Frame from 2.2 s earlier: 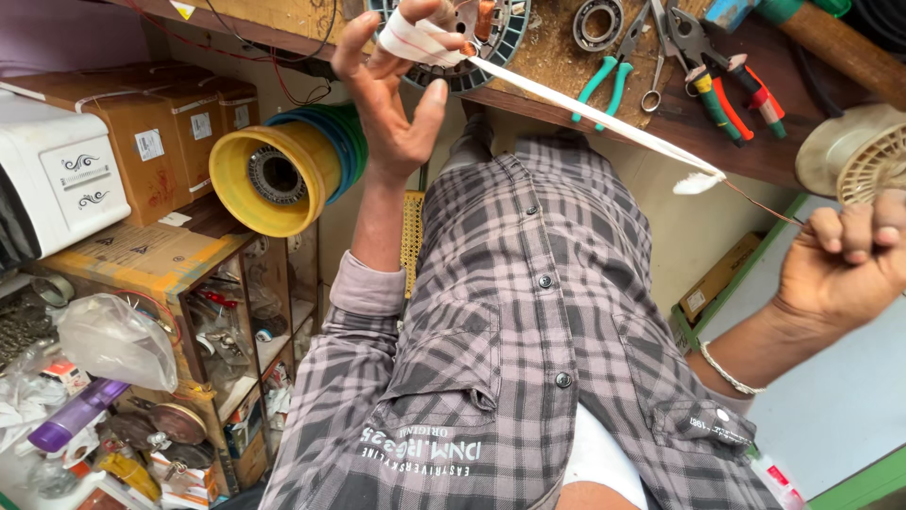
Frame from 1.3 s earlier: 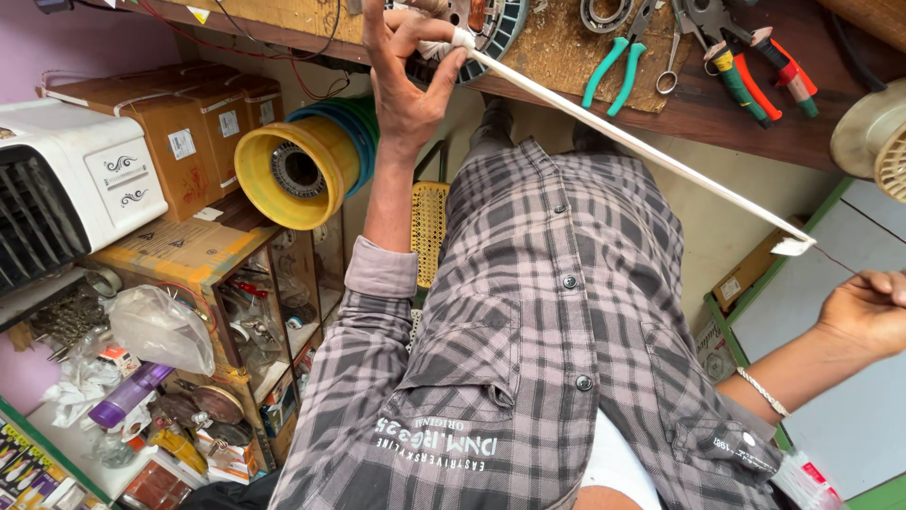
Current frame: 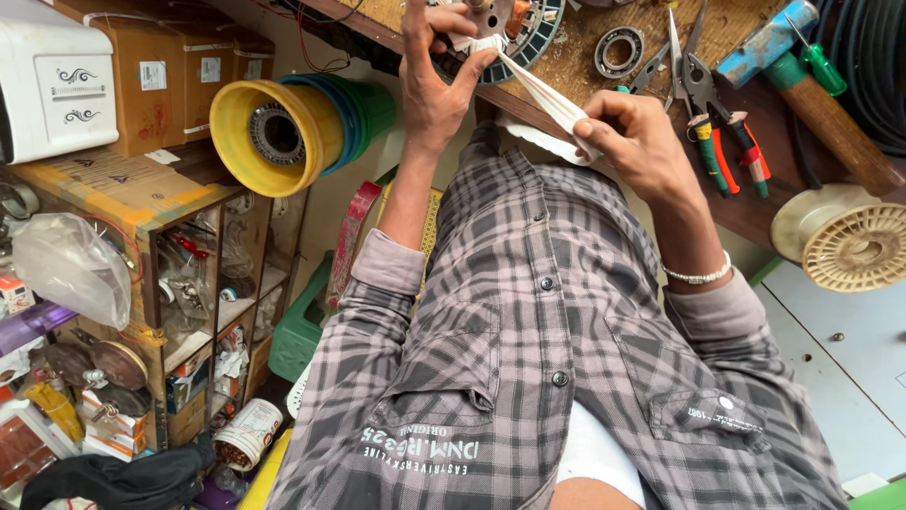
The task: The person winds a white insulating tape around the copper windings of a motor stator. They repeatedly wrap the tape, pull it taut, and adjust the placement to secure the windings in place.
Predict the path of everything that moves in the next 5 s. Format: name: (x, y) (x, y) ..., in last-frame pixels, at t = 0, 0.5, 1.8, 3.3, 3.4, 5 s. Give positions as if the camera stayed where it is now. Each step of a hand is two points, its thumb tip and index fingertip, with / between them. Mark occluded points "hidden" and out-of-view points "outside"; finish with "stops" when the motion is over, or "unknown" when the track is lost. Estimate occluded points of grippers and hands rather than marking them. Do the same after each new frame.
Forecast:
white insulating tape: (549, 99) (538, 101) (517, 136) (306, 196) (301, 199) (283, 175)
left hand: (492, 53)/outside (500, 45)/outside (422, 42)/(399, 21) (396, 308)/(306, 241) (386, 308)/(300, 244) (325, 262)/(306, 244)
right hand: (567, 126)/(570, 136) (563, 141)/(569, 152) (568, 215)/(600, 196) unknown

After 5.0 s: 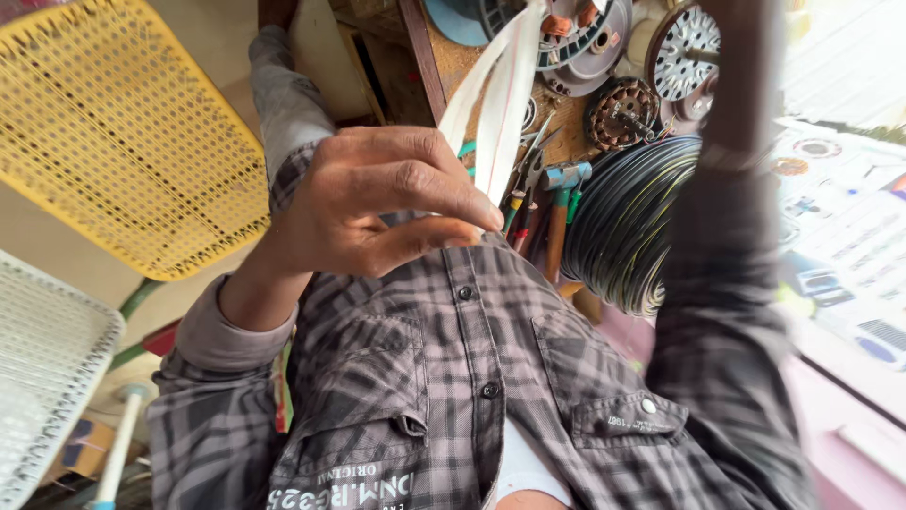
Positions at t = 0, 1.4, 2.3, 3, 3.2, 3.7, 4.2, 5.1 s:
white insulating tape: (498, 120) (606, 134) (628, 138) (611, 183) (586, 111) (558, 107) (564, 127) (514, 129)
thin copper wire needle: hidden hidden (622, 271) (598, 330) hidden hidden hidden hidden
left hand: (473, 245)/(482, 219) (628, 82)/(628, 66) (597, 95)/(590, 91) (529, 75)/(605, 41) (531, 68)/(595, 22) (537, 78)/(579, 27) (542, 44)/outside (506, 17)/outside
right hand: (654, 2)/outside (619, 124)/(612, 118) (649, 272)/(642, 281) (621, 299)/(611, 296) (628, 237)/(620, 232) (542, 134)/(532, 129) (549, 156)/(532, 157) (513, 161)/(493, 173)

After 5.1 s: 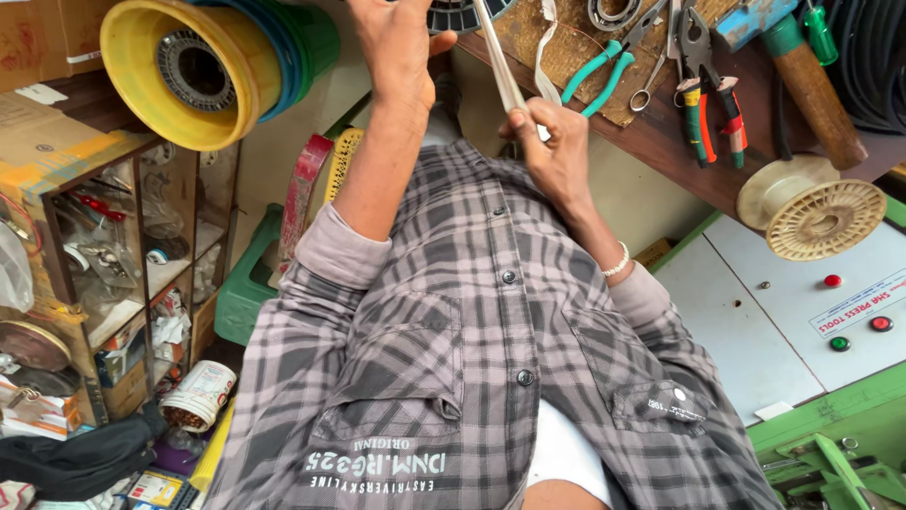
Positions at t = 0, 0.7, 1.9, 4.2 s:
white insulating tape: (503, 74) (464, 81) (309, 128) (237, 160)
left hand: outside outside (409, 254)/(412, 188) (293, 247)/(266, 234)
right hand: (514, 109)/(510, 129) (454, 144)/(446, 160) (584, 35)/(584, 41) unknown

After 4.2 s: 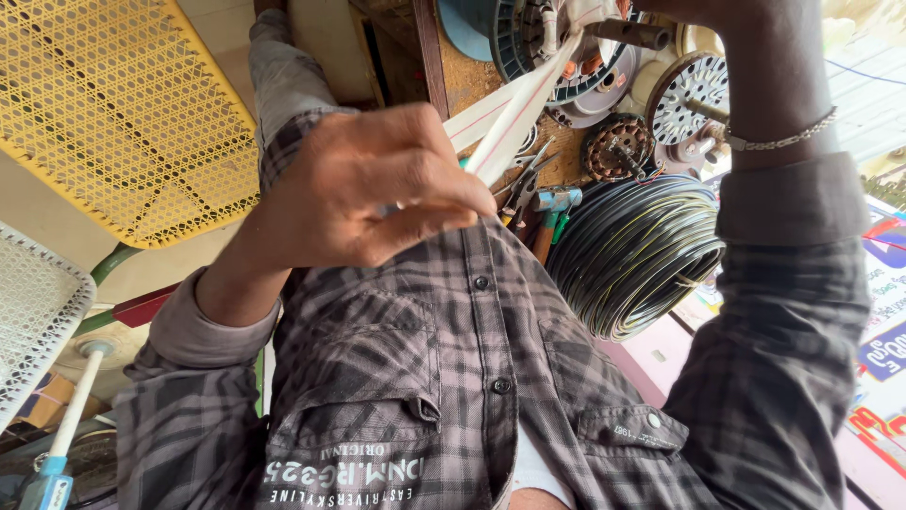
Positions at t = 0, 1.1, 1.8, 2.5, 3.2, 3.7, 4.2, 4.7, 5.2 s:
white insulating tape: (510, 120) (469, 129) (554, 36) (677, 101) (594, 129) (612, 183) (557, 51) (543, 14) (536, 90)
thin copper wire needle: hidden hidden (610, 83) (575, 188) (554, 249) (493, 289) hidden hidden hidden
left hand: (476, 225)/(485, 205) (456, 208)/(453, 189) (504, 43)/(500, 12) outside outside (600, 86)/(627, 50) (520, 54)/(539, 10) (539, 38)/(532, 21) (535, 18)/outside

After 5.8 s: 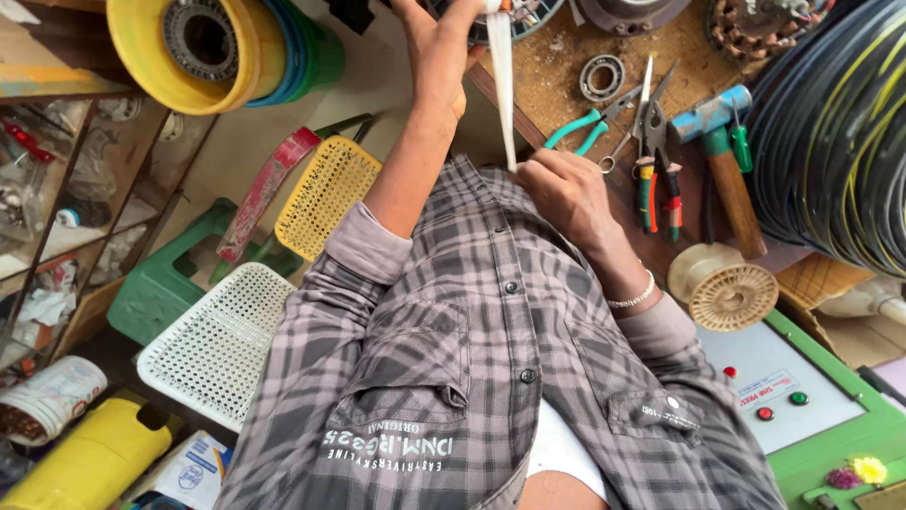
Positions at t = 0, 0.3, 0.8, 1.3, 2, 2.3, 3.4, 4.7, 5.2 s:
white insulating tape: (504, 85) (485, 80) (484, 84) (447, 88) (515, 190) (334, 109) (388, 112) (232, 38) (227, 33)
thin copper wire needle: hidden hidden hidden hidden (805, 245) (626, 156) hidden hidden hidden
left hand: outside outside outside (433, 21)/outside (449, 196)/(466, 126) (454, 293)/(467, 198) (453, 199)/(457, 167) (243, 122)/(271, 97) (211, 98)/(266, 85)
right hand: (514, 180)/(525, 179) (494, 179)/(501, 177) (521, 186)/(525, 188) (469, 179)/(489, 181) (816, 246)/(848, 250) (656, 153)/(663, 151) (491, 195)/(503, 148) unknown

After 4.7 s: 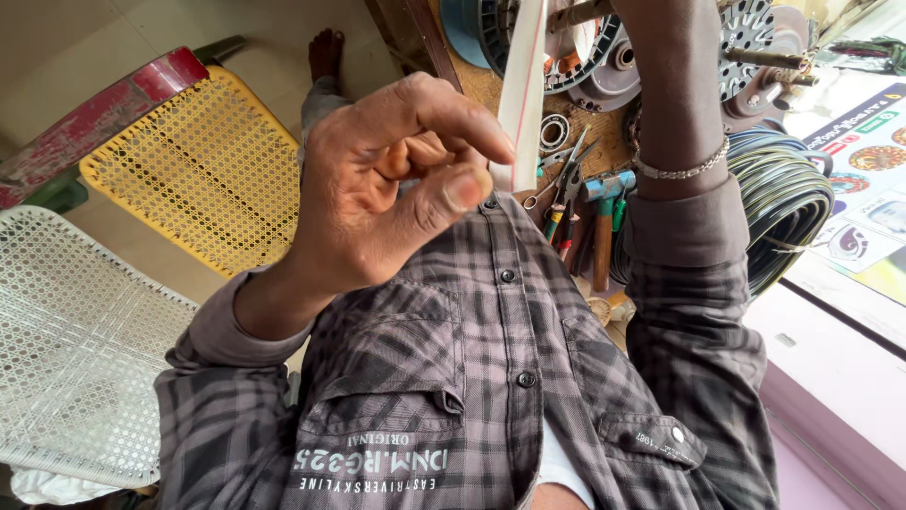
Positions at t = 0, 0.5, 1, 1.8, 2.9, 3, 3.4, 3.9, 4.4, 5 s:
white insulating tape: (524, 99) (529, 97) (556, 119) (689, 147) (590, 91) (577, 80) (651, 144) (596, 167) (606, 153) (547, 80)
thin copper wire needle: hidden hidden hidden hidden hidden hidden (643, 241) (616, 276) hidden hidden
left hand: (476, 182)/(493, 153) (459, 151)/(491, 137) (512, 89)/(524, 104) (672, 53)/(655, 76) (619, 52)/(618, 46) (609, 29)/(606, 26) (631, 44)/(644, 20) (576, 83)/(603, 65) (553, 75)/(607, 74) (550, 68)/(602, 72)

